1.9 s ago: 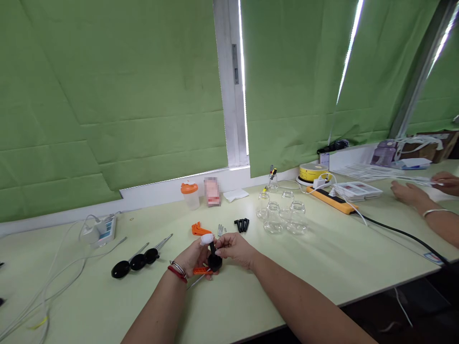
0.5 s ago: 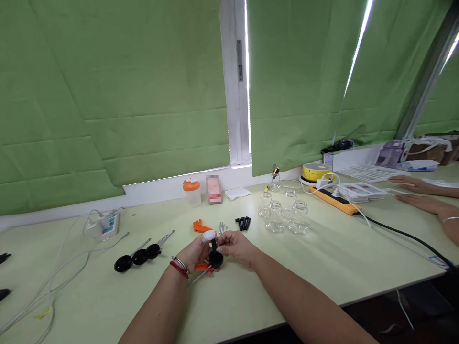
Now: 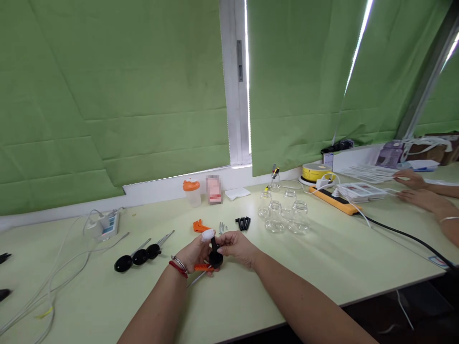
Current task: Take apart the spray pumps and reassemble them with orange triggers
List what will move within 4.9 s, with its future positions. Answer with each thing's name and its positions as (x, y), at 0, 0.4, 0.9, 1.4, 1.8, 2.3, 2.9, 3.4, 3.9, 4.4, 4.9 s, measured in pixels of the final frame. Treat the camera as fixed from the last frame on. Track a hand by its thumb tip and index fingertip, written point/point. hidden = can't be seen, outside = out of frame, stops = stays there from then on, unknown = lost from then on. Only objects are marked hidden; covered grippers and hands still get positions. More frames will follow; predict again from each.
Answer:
black spray pump with orange trigger: (215, 258) (213, 253) (203, 231) (214, 236) (213, 238) (208, 248) (207, 248) (216, 224) (204, 224) (195, 221) (193, 221)
bunch of orange triggers: (201, 227) (201, 227) (201, 227) (201, 227) (201, 227) (201, 227) (201, 227) (206, 231) (189, 239) (179, 240) (179, 238)
left hand: (215, 231)/(222, 246) (205, 226)/(219, 240) (197, 232)/(201, 223) (222, 264)/(215, 235) (202, 239)/(202, 242) (214, 244)/(208, 240) (211, 241)/(206, 238) (210, 238)/(210, 227) (209, 255)/(205, 238) (205, 255)/(200, 247) (205, 255)/(201, 244)
right hand: (219, 253)/(216, 246) (219, 245)/(216, 239) (220, 237)/(217, 251) (218, 240)/(216, 262) (211, 258)/(219, 263) (220, 258)/(220, 258) (222, 258)/(224, 259) (233, 231)/(233, 237) (221, 227)/(222, 231) (207, 223)/(210, 224) (206, 226)/(207, 226)

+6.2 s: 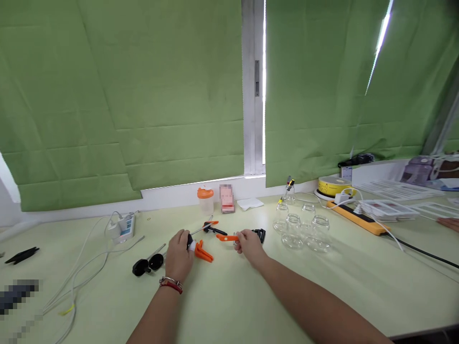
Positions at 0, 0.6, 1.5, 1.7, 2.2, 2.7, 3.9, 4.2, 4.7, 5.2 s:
black pump head with metal tube: (188, 240) (221, 241) (221, 247) (222, 247) (229, 250) (232, 251) (229, 252) (229, 255) (219, 246) (220, 248)
orange trigger lever: (228, 238) (246, 231) (247, 238) (247, 239) (244, 243) (242, 247) (234, 247) (233, 248) (228, 241) (229, 241)
left hand: (190, 241)/(190, 232) (221, 248)/(226, 235) (227, 254)/(225, 244) (228, 254)/(225, 243) (238, 256)/(233, 243) (240, 254)/(238, 245) (241, 255)/(233, 241) (236, 249)/(233, 241) (216, 235)/(220, 235) (217, 236)/(220, 235)
right hand: (238, 232)/(237, 239) (259, 238)/(258, 234) (255, 243)/(254, 242) (257, 245)/(255, 242) (252, 246)/(251, 247) (252, 248)/(250, 247) (245, 253)/(239, 251) (245, 255)/(238, 252) (246, 252)/(239, 248) (248, 261)/(235, 249)

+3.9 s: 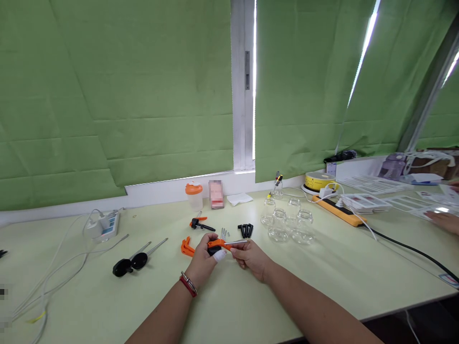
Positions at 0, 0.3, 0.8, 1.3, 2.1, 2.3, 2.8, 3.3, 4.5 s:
black pump head with metal tube: (214, 248) (214, 251) (204, 243) (205, 245) (206, 245) (207, 244) (216, 250) (225, 256) (225, 258)
orange trigger lever: (219, 244) (218, 245) (213, 237) (214, 237) (214, 237) (214, 238) (222, 243) (230, 250) (223, 251)
thin metal pin: hidden hidden hidden (225, 239) (222, 254) (222, 254) (227, 247) (232, 240) (222, 244)
left hand: (225, 252)/(219, 238) (221, 245)/(219, 237) (201, 232)/(206, 231) (202, 233)/(206, 232) (202, 234)/(206, 233) (203, 233)/(209, 233) (212, 239)/(219, 237) (221, 244)/(228, 243) (224, 246)/(229, 249)
right hand: (230, 249)/(225, 247) (229, 251)/(223, 248) (232, 247)/(225, 244) (234, 256)/(222, 245) (227, 275)/(214, 275) (226, 273)/(217, 276) (224, 274)/(219, 279) (235, 232)/(232, 229) (223, 241)/(219, 239)

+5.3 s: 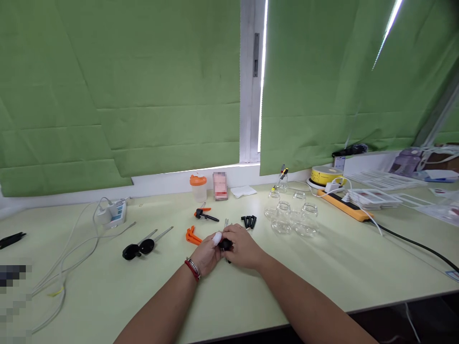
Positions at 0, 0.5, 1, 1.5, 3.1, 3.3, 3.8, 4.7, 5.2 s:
black pump head with metal tube: (226, 246) (225, 248) (220, 241) (214, 237) (210, 234) (209, 234) (210, 234) (214, 223) (218, 227)
orange trigger lever: hidden hidden (225, 232) (219, 227) (214, 223) (214, 223) (215, 223) (213, 220) hidden
black plastic pump handle: hidden hidden (254, 219) (258, 220) (231, 240) (231, 240) (231, 240) (225, 237) (228, 249)
left hand: (223, 231)/(229, 233) (233, 246)/(233, 238) (229, 239)/(227, 235) (223, 233)/(220, 230) (221, 239)/(214, 226) (220, 240)/(215, 226) (221, 241)/(216, 227) (225, 241)/(215, 216) (230, 258)/(220, 216)
right hand: (227, 251)/(219, 242) (234, 247)/(219, 247) (255, 223)/(252, 221) (260, 228)/(258, 225) (235, 244)/(227, 241) (234, 243)/(227, 241) (235, 245)/(227, 242) (223, 241)/(220, 233) (223, 245)/(220, 239)

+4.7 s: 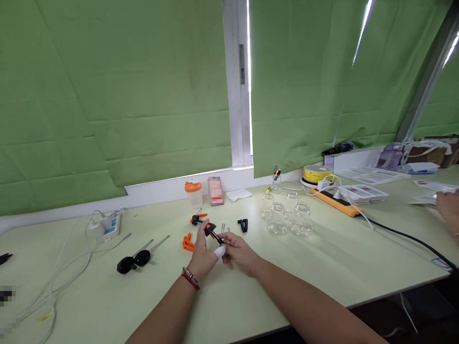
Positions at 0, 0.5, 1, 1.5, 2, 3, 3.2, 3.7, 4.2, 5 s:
black pump head with metal tube: (210, 229) (214, 233) (216, 236) (218, 238) (220, 236) (215, 230) (219, 242) stops
orange trigger lever: (209, 226) hidden hidden hidden hidden (205, 242) (206, 250) stops
black plastic pump handle: (221, 243) (224, 254) (225, 256) (225, 256) (226, 249) (217, 240) (215, 239) (213, 235) hidden hidden
small metal screw: hidden hidden hidden hidden hidden (232, 231) (230, 227) (230, 234) (228, 235) (222, 237)
left hand: (221, 247)/(210, 222) (227, 264)/(215, 222) (229, 264)/(221, 223) (230, 264)/(222, 223) (232, 258)/(224, 220) (218, 232)/(219, 219) (218, 231)/(223, 230) (214, 226)/(223, 231) (217, 235)/(224, 234) (219, 236)/(224, 234)
right hand: (220, 247)/(216, 239) (219, 250)/(217, 245) (220, 251)/(216, 245) (220, 250)/(217, 246) (222, 241)/(219, 241) (235, 232)/(232, 235) (235, 230)/(232, 232) (233, 232)/(232, 237) (234, 236)/(233, 239) (222, 236)/(221, 239)

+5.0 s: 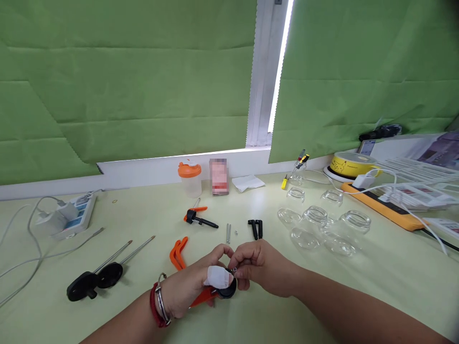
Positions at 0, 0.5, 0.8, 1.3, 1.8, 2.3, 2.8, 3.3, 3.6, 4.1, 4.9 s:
right hand: (234, 273)/(231, 274) (228, 282)/(227, 281) (228, 284)/(229, 282) (229, 285)/(229, 278) (230, 292)/(231, 278) (230, 289)/(236, 275) (230, 288)/(237, 275) (230, 288)/(239, 275) stops

